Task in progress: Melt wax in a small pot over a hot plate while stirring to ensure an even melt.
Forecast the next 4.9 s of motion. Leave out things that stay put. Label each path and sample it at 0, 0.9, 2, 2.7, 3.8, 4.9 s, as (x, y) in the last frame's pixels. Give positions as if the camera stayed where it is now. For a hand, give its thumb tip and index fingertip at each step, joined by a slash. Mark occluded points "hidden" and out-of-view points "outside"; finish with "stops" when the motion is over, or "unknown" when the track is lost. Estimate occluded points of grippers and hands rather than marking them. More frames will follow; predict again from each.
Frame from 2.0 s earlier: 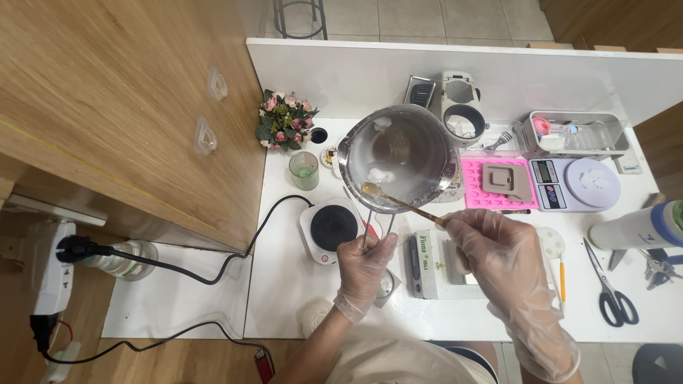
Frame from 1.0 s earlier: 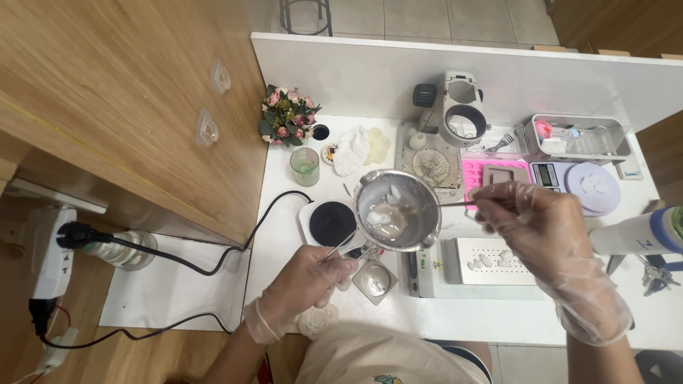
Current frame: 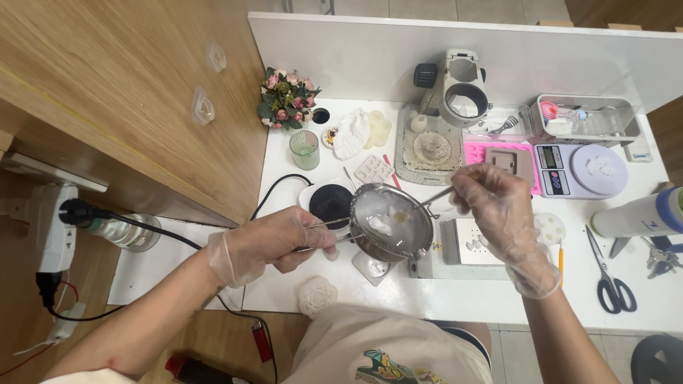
small steel melting pot: (391, 222) (397, 218) (424, 166) (431, 142) (413, 122) (405, 118)
long gold stirring spoon: (429, 201) (418, 191) (493, 150) (461, 156) (397, 175) (402, 178)
left hand: (334, 237)/(325, 257) (325, 241)/(318, 262) (368, 232)/(376, 258) (393, 215)/(409, 255) (414, 214)/(420, 227) (406, 204)/(410, 226)
right hand: (457, 181)/(452, 182) (465, 171)/(456, 175) (568, 155)/(551, 147) (486, 184)/(500, 165) (435, 221)/(437, 207) (422, 222)/(430, 208)

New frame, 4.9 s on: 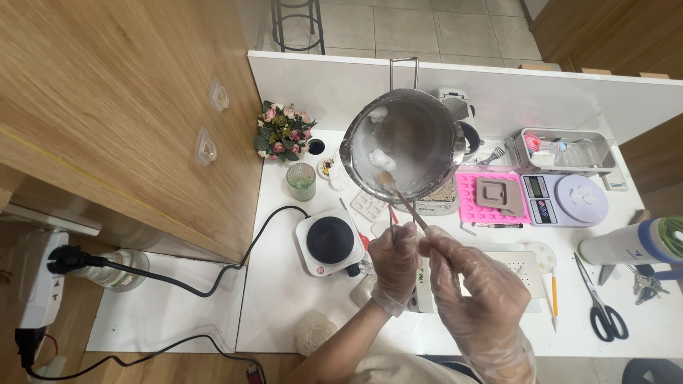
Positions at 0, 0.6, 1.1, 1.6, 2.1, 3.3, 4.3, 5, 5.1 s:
small steel melting pot: (402, 145) (399, 143) (409, 161) (392, 212) (404, 227) (402, 218) (416, 250) (571, 282) (598, 288)
long gold stirring spoon: (408, 207) (414, 204) (466, 191) (447, 213) (454, 238) (468, 236) (476, 255) (634, 315) (660, 322)
left hand: (408, 228)/(412, 249) (404, 226)/(409, 245) (381, 230)/(378, 254) (350, 251)/(354, 281) (365, 278)/(374, 309) (366, 279)/(375, 311) (377, 296)/(387, 320) (521, 322)/(502, 341) (542, 324)/(521, 342)
right hand: (429, 249)/(436, 235) (447, 239)/(448, 227) (491, 221)/(492, 201) (481, 241)/(478, 223) (489, 264)/(486, 246) (511, 268)/(507, 250) (521, 286)/(516, 267) outside/(681, 338) outside

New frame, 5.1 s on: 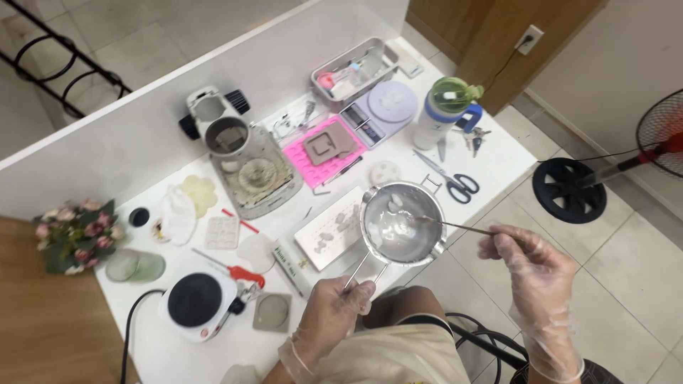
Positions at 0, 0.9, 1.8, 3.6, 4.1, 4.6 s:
small steel melting pot: (402, 223) (384, 202) (223, 346) hidden hidden hidden
long gold stirring spoon: (457, 225) (413, 168) (240, 319) hidden hidden hidden
pale yellow flower-shaped silicone mold: (197, 195) (197, 195) (197, 195) (208, 185) (218, 187) (248, 217)
left hand: (370, 285)/(364, 308) (395, 270)/(398, 290) outside unknown
right hand: (501, 239)/(496, 230) (456, 150)/(441, 152) (257, 277)/(251, 247) (207, 179)/(205, 174) (214, 182)/(220, 181) (265, 206)/(254, 198)

